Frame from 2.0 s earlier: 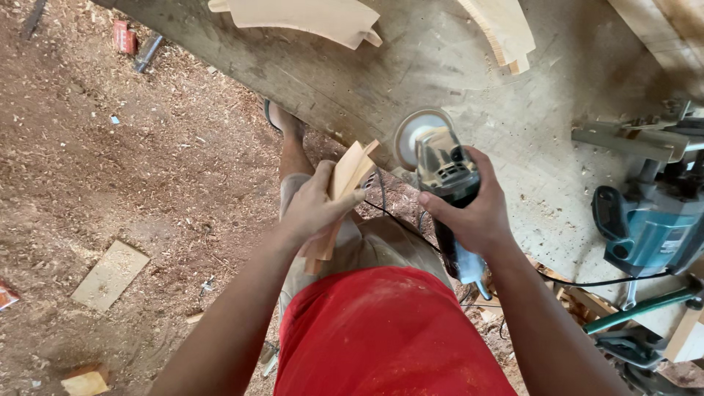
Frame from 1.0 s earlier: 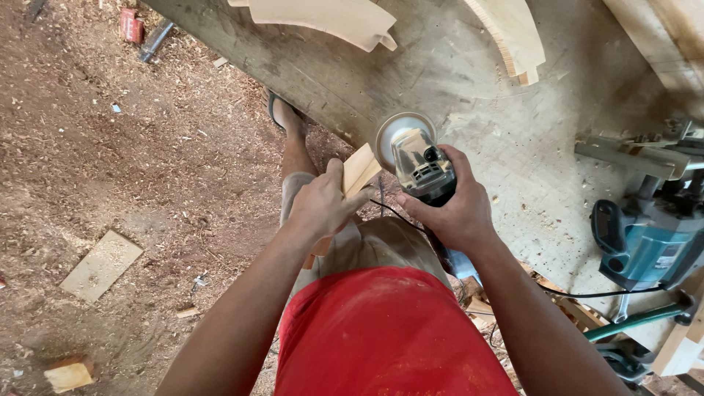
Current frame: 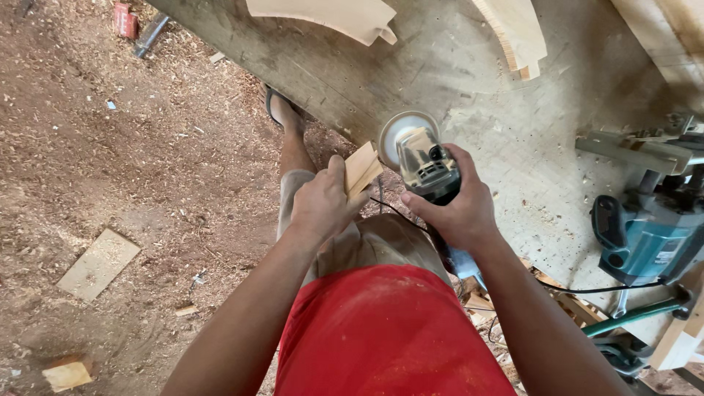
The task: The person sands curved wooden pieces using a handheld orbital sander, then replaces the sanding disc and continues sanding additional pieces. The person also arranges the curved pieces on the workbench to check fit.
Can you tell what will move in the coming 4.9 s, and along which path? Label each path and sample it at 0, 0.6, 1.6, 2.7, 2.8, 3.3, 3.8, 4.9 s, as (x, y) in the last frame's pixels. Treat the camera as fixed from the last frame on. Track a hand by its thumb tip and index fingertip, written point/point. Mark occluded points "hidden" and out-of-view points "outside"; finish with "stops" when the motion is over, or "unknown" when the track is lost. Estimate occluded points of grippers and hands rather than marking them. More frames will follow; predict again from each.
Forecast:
handheld angle grinder with sanding disc: (433, 185) (432, 186) (433, 184) (464, 184) (463, 184) (433, 175) (423, 172) (440, 174)
short curved wooden piece with tenons: (342, 198) (342, 197) (337, 202) (334, 200) (334, 200) (326, 173) (318, 169) (312, 168)
left hand: (371, 191)/(338, 173) (369, 192)/(339, 174) (371, 191)/(339, 175) (367, 195)/(339, 164) (363, 194)/(344, 169) (355, 171)/(340, 164) stops
right hand: (407, 199)/(444, 148) (404, 199)/(441, 149) (404, 197)/(442, 146) (440, 188)/(472, 144) (437, 189)/(470, 144) (405, 191)/(444, 136) (394, 188)/(432, 131) (411, 185)/(446, 134)

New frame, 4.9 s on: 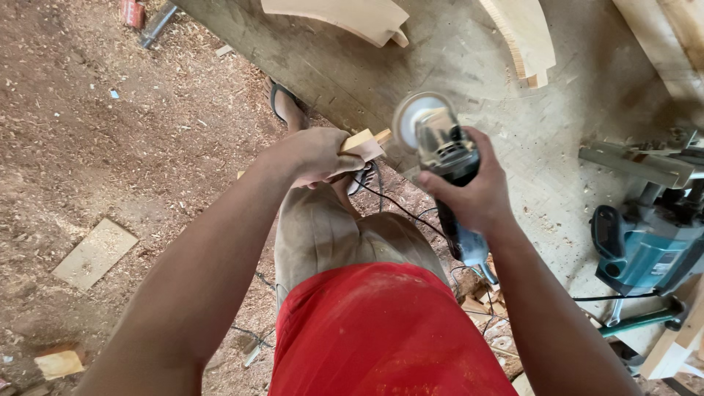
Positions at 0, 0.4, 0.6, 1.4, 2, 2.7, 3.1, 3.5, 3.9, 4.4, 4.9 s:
handheld angle grinder with sanding disc: (451, 174) (437, 169) (437, 169) (460, 175) (438, 176) (458, 176) (488, 197) (487, 212) (486, 222) (475, 215) (421, 186)
short curved wooden piece with tenons: (322, 162) (327, 161) (327, 161) (325, 160) (318, 170) (322, 167) (352, 186) (342, 139) (348, 126) (357, 140) (326, 178)
left hand: (363, 164)/(349, 161) (364, 163)/(353, 162) (365, 163)/(352, 162) (366, 164)/(349, 157) (368, 166)/(347, 158) (365, 166)/(348, 154) (378, 193)/(372, 165) (333, 124)/(349, 122) (352, 161)/(345, 177) (364, 164)/(358, 119) (352, 184)/(319, 164)
right hand: (422, 183)/(459, 134) (409, 183)/(446, 130) (408, 183)/(446, 128) (428, 179)/(468, 130) (410, 189)/(450, 137) (430, 185)/(467, 139) (468, 191)/(501, 156) (469, 204)/(504, 176) (467, 214)/(506, 189) (453, 209)/(491, 178) (393, 194)/(435, 154)

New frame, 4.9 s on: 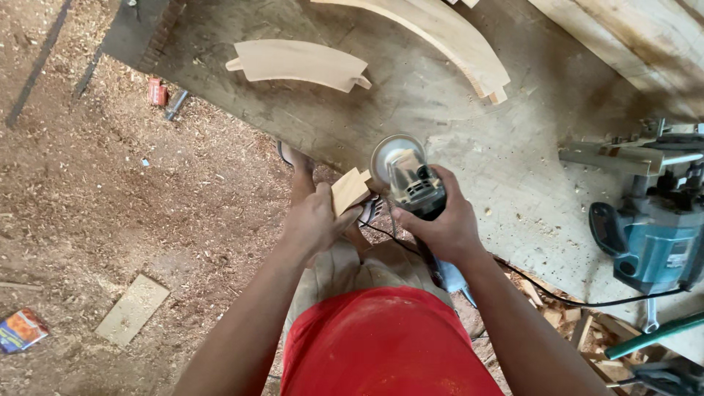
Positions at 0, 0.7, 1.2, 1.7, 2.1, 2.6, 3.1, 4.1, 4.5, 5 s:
handheld angle grinder with sanding disc: (421, 201) (412, 202) (413, 203) (434, 205) (414, 204) (413, 204) (429, 205) (418, 201) (436, 196) (417, 189)
short curved wooden piece with tenons: (337, 211) (335, 211) (335, 211) (337, 211) (337, 211) (337, 211) (337, 210) (335, 211) (330, 212) (326, 191)
left hand: (360, 212)/(328, 200) (362, 210)/(328, 198) (361, 210)/(327, 199) (362, 208)/(328, 198) (363, 207)/(326, 197) (362, 209)/(327, 199) (362, 207)/(328, 199) (362, 208)/(330, 196) (358, 211)/(329, 185) (345, 193)/(331, 184)
right hand: (397, 214)/(428, 169) (387, 217)/(420, 170) (388, 217)/(420, 172) (405, 211)/(437, 171) (388, 217)/(421, 173) (387, 218)/(421, 173) (401, 210)/(437, 173) (394, 213)/(423, 169) (413, 200)/(444, 161) (394, 205)/(426, 158)

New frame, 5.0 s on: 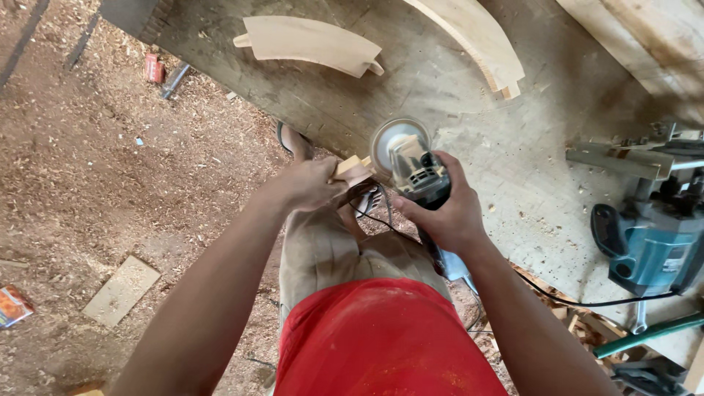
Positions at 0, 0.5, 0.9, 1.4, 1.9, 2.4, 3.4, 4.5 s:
handheld angle grinder with sanding disc: (424, 188) (413, 180) (413, 180) (414, 181) (432, 184) (414, 182) (419, 185) (448, 193)
short curved wooden piece with tenons: (328, 184) (315, 180) (314, 180) (315, 180) (314, 180) (314, 181) (308, 186) (318, 185)
left hand: (348, 187)/(333, 177) (347, 183)/(326, 180) (349, 182)/(328, 180) (350, 183)/(328, 176) (350, 183)/(328, 178) (349, 183)/(329, 180) (348, 185)/(332, 174) (348, 203)/(330, 164)
right hand: (399, 203)/(434, 155) (386, 196)/(423, 147) (386, 196)/(422, 147) (387, 198)/(423, 148) (404, 191)/(440, 145) (388, 198)/(424, 149) (394, 203)/(428, 151) (424, 198)/(458, 155)

